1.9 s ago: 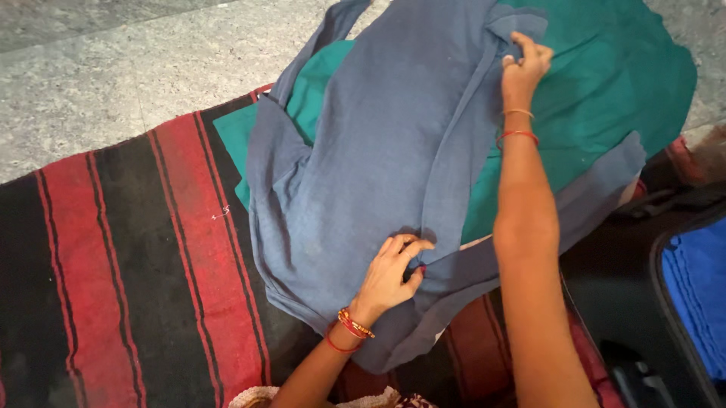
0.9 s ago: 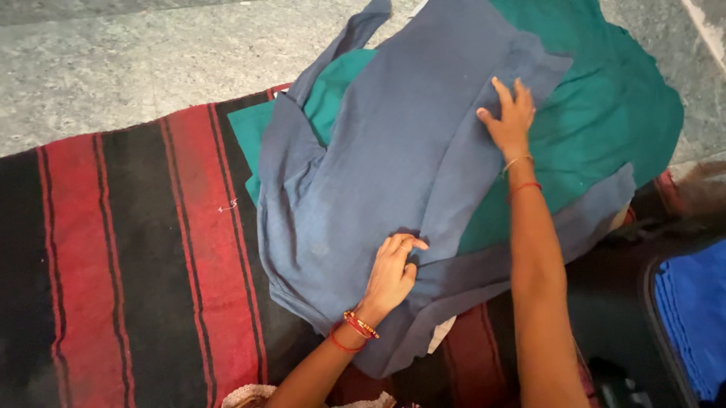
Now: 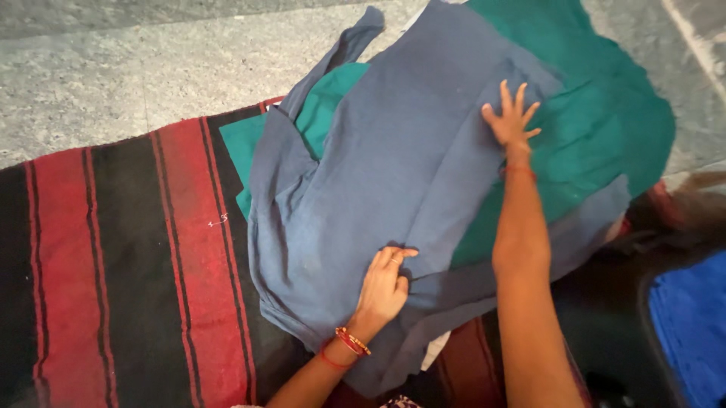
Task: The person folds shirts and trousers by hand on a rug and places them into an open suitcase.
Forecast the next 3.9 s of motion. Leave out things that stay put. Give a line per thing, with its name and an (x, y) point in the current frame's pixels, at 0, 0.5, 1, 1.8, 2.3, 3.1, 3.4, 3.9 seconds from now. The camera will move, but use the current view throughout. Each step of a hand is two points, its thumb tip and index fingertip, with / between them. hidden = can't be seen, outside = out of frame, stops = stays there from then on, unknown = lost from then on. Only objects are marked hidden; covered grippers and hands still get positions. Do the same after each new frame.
blue-grey long-sleeved shirt: (386, 181) (383, 181) (386, 197) (383, 215) (398, 215) (411, 232) (403, 221) (403, 206)
left hand: (398, 276)/(412, 251) (398, 268)/(409, 249) (397, 261)/(396, 249) (399, 316)/(399, 303) (416, 365)/(410, 330) (351, 378)/(355, 367) (340, 369)/(322, 359) (373, 278)/(362, 265)
right hand: (481, 109)/(506, 82) (439, 193)/(450, 160) (448, 315)/(449, 272) (476, 329)/(490, 300) (530, 309)/(542, 307) (506, 310)/(522, 283) (462, 320)/(461, 278) (430, 333)/(424, 325)

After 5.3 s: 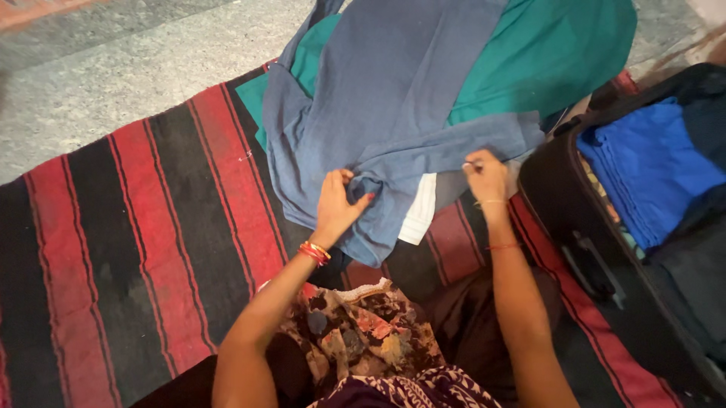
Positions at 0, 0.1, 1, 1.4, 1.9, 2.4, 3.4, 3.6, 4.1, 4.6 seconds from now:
blue-grey long-sleeved shirt: (374, 104) (371, 103) (372, 102) (371, 107) (375, 104) (374, 105) (377, 106) (420, 114) (417, 127) (413, 128)
left hand: (367, 195)/(348, 175) (360, 200)/(351, 182) (361, 206)/(362, 198) (383, 232)/(393, 216) (387, 219)/(394, 187) (395, 233)/(402, 207) (377, 217)/(381, 202) (405, 241)/(410, 229) (409, 256)/(412, 247) (306, 150)/(286, 142)
right hand: (465, 164)/(469, 158) (483, 166)/(490, 171) (522, 41)/(532, 29) outside (461, 61)/(472, 31) (460, 58)/(472, 22) (477, 36)/outside (520, 23)/outside (477, 75)/(480, 51) (427, 144)/(434, 111)

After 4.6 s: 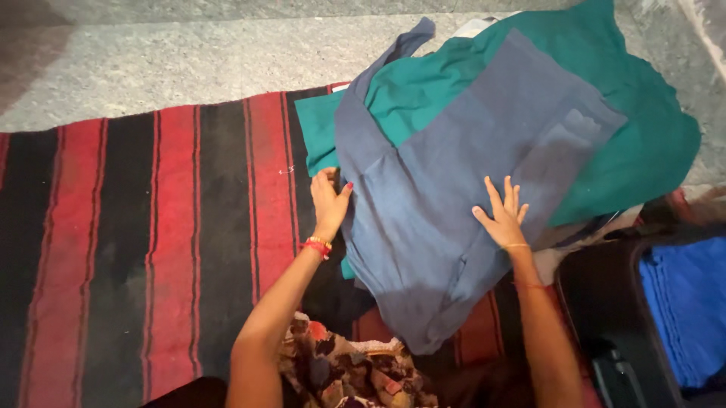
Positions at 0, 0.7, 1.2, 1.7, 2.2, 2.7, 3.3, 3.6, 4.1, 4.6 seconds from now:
blue-grey long-sleeved shirt: (465, 193) (461, 193) (460, 193) (464, 197) (473, 208) (476, 227) (478, 223) (478, 218) (482, 220) (484, 216)
left hand: (350, 183)/(333, 170) (310, 157)/(299, 154) (330, 179)/(315, 167) (408, 168)/(393, 151) (463, 171)/(466, 161) (476, 243)/(487, 226) (468, 239)/(492, 220) (469, 239)/(492, 218) (468, 241)/(492, 224) (466, 228)/(481, 214)
right hand: (472, 210)/(488, 179) (452, 245)/(463, 216) (497, 221)/(498, 202) (502, 224)/(505, 209) (500, 225)/(498, 215) (502, 227)/(503, 221) (526, 175)/(535, 158) (526, 147)/(531, 125) (578, 131)/(605, 107) (573, 63)/(597, 20)

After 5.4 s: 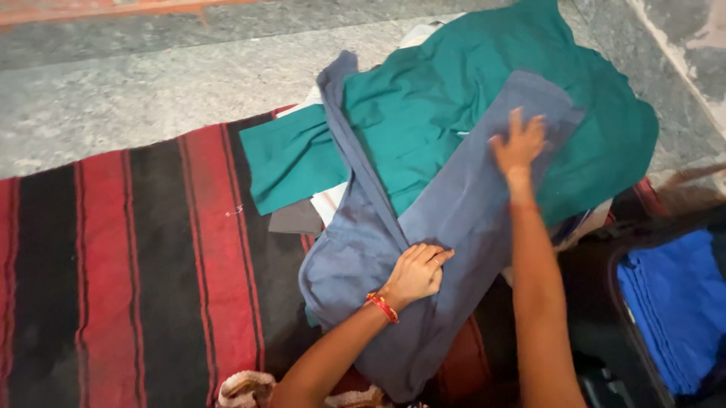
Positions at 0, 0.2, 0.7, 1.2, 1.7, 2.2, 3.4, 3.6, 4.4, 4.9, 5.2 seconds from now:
blue-grey long-sleeved shirt: (451, 236) (449, 233) (453, 232) (454, 235) (460, 240) (463, 242) (468, 244) (468, 242) (468, 241) (471, 248) (466, 242)
left hand: (437, 266)/(450, 253) (438, 266)/(452, 253) (440, 268)/(446, 258) (370, 248)/(372, 236) (344, 231)/(342, 215) (313, 279)/(321, 262) (331, 313)/(336, 301) (339, 344)/(347, 332) (360, 343)/(352, 342) (338, 236)/(348, 221) (354, 172)/(344, 153)
right hand: (490, 138)/(512, 109) (449, 176)/(466, 151) (451, 246)/(453, 222) (438, 289)/(438, 261) (439, 295)/(438, 267) (436, 298)/(439, 270) (416, 280)/(413, 264) (422, 292)/(418, 275) (433, 283)/(439, 275) (428, 311)/(426, 294) (425, 311)/(423, 292)

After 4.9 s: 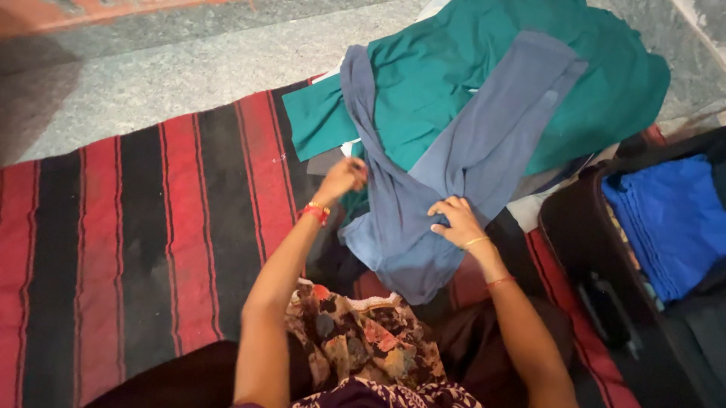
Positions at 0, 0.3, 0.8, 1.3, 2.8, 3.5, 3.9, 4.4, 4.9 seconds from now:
blue-grey long-sleeved shirt: (467, 172) (467, 174) (466, 172) (476, 159) (473, 172) (463, 171) (465, 178) (469, 172) (469, 172)
left hand: (357, 178)/(365, 165) (369, 127)/(360, 112) (321, 108)/(310, 89) (410, 148)/(398, 114) (390, 268)/(409, 242) (375, 235)/(376, 234) (373, 239)/(370, 243) (381, 226)/(386, 218) (370, 220)/(362, 211)
right hand: (434, 229)/(431, 214) (431, 230)/(429, 213) (430, 229)/(428, 211) (447, 203)/(450, 170) (713, 156)/(706, 163) (512, 133)/(522, 133) (495, 161)/(501, 164) (470, 212)/(481, 201) (466, 233)/(483, 226)

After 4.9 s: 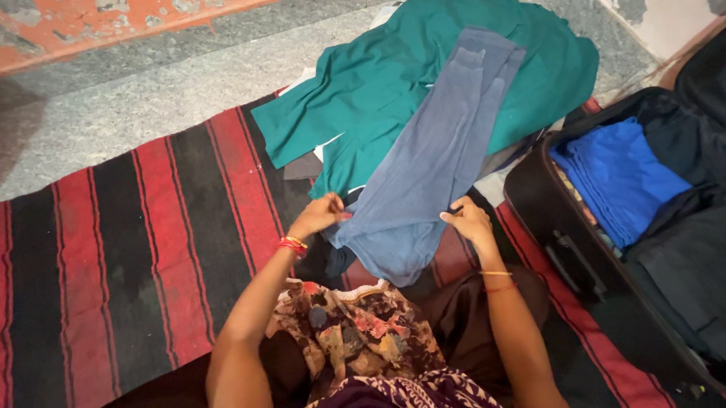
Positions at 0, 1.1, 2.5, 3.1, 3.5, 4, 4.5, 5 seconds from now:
left hand: (349, 217)/(340, 211) (333, 209)/(333, 207) (386, 190)/(394, 174) (390, 197)/(406, 190) (394, 198)/(411, 187) (399, 207)/(409, 194) (404, 207)/(395, 200) (401, 219)/(399, 206)
right hand: (442, 217)/(456, 208) (436, 251)/(432, 238) (437, 219)/(441, 212) (438, 214)/(434, 208) (413, 227)/(411, 214) (417, 232)/(412, 217) (423, 238)/(420, 233) (419, 244)/(431, 230)

